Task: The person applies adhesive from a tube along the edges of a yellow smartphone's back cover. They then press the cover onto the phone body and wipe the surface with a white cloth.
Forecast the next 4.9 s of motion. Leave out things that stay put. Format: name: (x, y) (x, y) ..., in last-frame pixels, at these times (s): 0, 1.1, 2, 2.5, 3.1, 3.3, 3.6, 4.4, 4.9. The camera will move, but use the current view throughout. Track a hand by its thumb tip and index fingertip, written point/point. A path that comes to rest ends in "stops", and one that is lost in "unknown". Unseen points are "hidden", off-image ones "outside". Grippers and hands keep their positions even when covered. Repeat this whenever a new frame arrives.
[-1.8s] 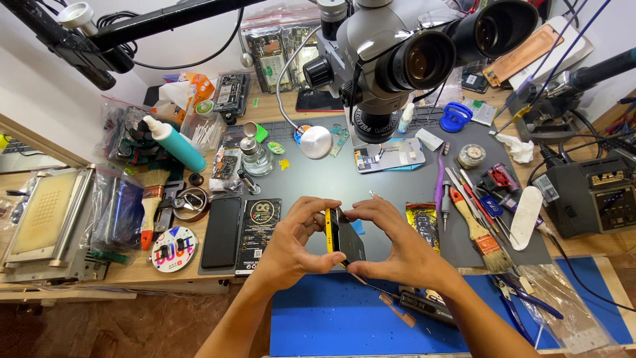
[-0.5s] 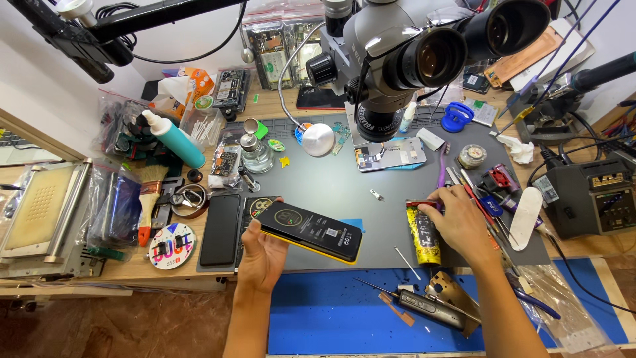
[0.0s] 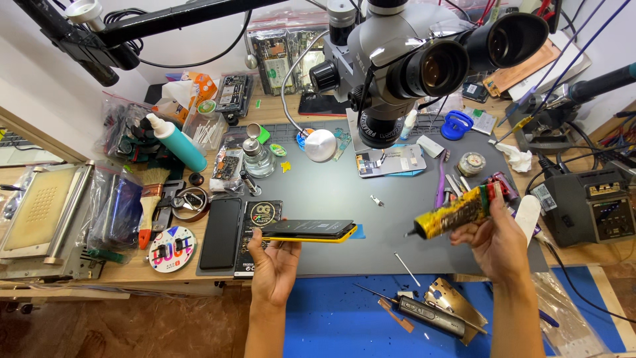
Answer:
yellow and black adhesive tube: (455, 213) (416, 230) (404, 231) stops
left hand: (255, 231)/(275, 221) (268, 233)/(292, 227) stops
right hand: (493, 198)/(471, 201) (434, 237)/(430, 229) (419, 236)/(414, 231) stops

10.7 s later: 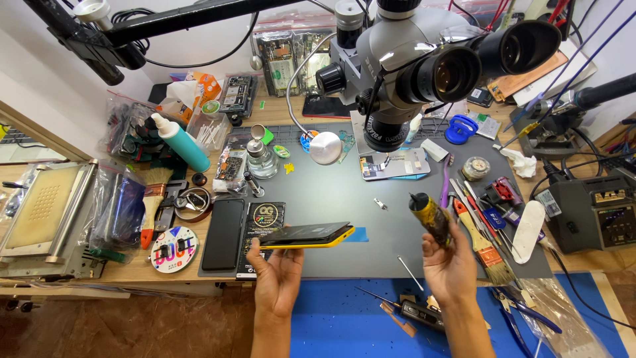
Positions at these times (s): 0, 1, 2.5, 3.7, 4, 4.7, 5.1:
yellow smartphone: (306, 237) (337, 228) (344, 243) (355, 241) (348, 241) (321, 233) (317, 238)
yellow and black adhesive tube: (432, 220) (421, 256) (421, 256) (421, 256) (421, 256) (458, 274) (441, 247)
left hand: (253, 240)/(280, 228) (343, 236)/(323, 193) (353, 267)/(347, 213) (370, 284)/(358, 226) (352, 269)/(343, 219) (314, 249)/(319, 207) (310, 253)/(319, 214)
right hand: (451, 225)/(444, 214) (398, 230)/(397, 203) (344, 270)/(344, 214) (355, 273)/(357, 210) (406, 239)/(425, 213) (455, 253)/(454, 216) (479, 215)/(448, 204)

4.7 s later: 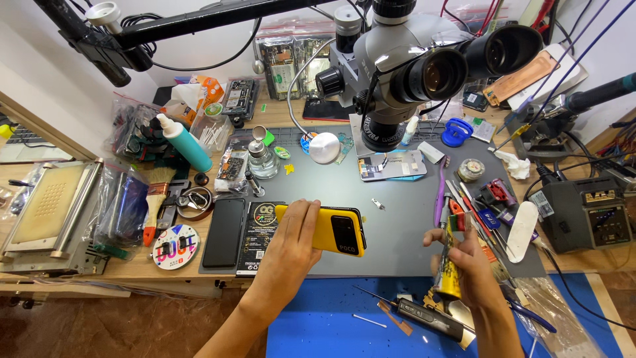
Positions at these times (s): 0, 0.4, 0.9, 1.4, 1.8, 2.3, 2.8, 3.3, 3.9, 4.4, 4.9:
yellow and black adhesive tube: (449, 263) (435, 239) (420, 216) (411, 235) (412, 235) (410, 237) (411, 239) (411, 239) (410, 239) (448, 216) (415, 248)
left hand: (313, 244)/(318, 202) (309, 249)/(318, 209) (296, 236)/(316, 210) (301, 238)/(318, 210) (301, 239)/(319, 211) (300, 241)/(318, 211) (296, 242)/(316, 211) (293, 242)/(315, 210) (297, 245)/(315, 211) (311, 258)/(313, 212) (309, 251)/(305, 206)
right hand: (450, 249)/(450, 214) (474, 213)/(444, 203) (451, 233)/(455, 218) (428, 253)/(442, 238) (425, 253)/(438, 237) (426, 254)/(438, 238) (427, 254)/(439, 239) (428, 255)/(438, 239) (426, 255)/(437, 239) (463, 229)/(461, 216) (428, 264)/(437, 255)

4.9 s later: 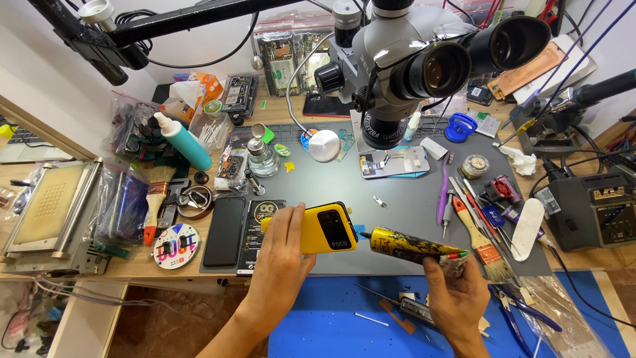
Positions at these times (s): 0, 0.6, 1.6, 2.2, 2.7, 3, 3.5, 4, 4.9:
left hand: (308, 250)/(303, 205) (306, 249)/(302, 204) (303, 248)/(299, 204) (303, 249)/(296, 203) (314, 258)/(296, 209) (324, 271)/(309, 228) stops

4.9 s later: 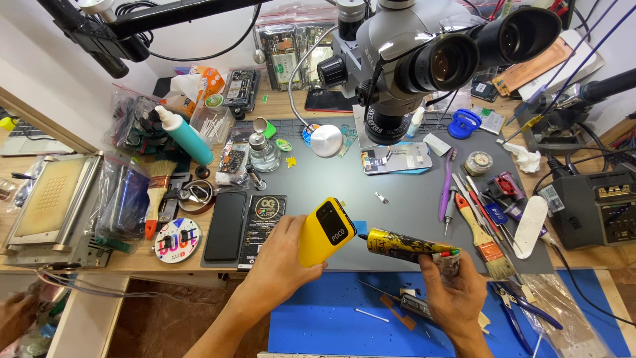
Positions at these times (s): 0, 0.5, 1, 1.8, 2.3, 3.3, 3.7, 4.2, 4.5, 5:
yellow and black adhesive tube: (411, 249) (411, 248) (438, 227) (433, 234) (429, 233) (428, 234) (427, 235) (424, 237) (424, 238) (447, 235)
left hand: (323, 267)/(313, 222) (322, 262)/(310, 216) (314, 255)/(311, 209) (313, 260)/(318, 213) (313, 263)/(320, 216) (313, 264)/(319, 215) (314, 264)/(318, 214) (313, 262)/(316, 212) (314, 261)/(314, 212) (320, 264)/(311, 210)
right hand: (424, 261)/(434, 246) (426, 258)/(430, 247) (476, 220)/(444, 208) (462, 237)/(480, 220) (456, 234)/(474, 220) (453, 237)/(471, 218) (451, 238)/(471, 222) (448, 240)/(470, 224) (446, 241)/(466, 224) (473, 227)/(478, 207)

